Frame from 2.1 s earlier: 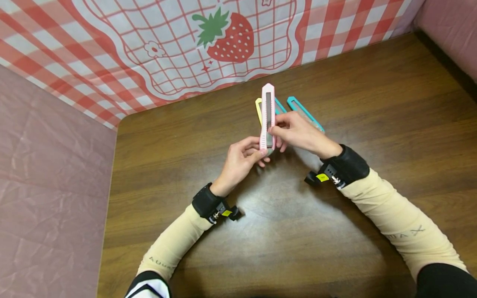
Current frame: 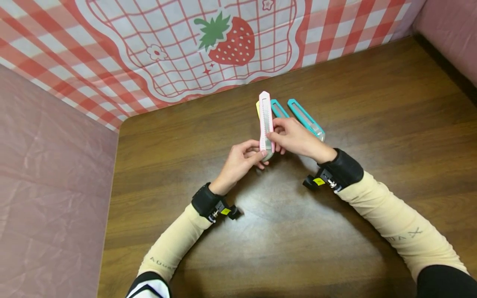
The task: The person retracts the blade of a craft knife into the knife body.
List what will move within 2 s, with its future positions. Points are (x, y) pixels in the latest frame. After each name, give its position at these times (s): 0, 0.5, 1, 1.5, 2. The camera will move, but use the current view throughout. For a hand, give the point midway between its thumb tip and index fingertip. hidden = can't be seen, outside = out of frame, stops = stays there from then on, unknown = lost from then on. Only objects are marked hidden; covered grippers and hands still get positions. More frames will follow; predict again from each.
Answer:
pink craft knife: (266, 126) (263, 127) (252, 130) (249, 131) (248, 131)
left hand: (270, 150) (264, 146) (256, 142) (253, 140) (251, 139)
right hand: (271, 136) (267, 135) (260, 141) (258, 145) (257, 146)

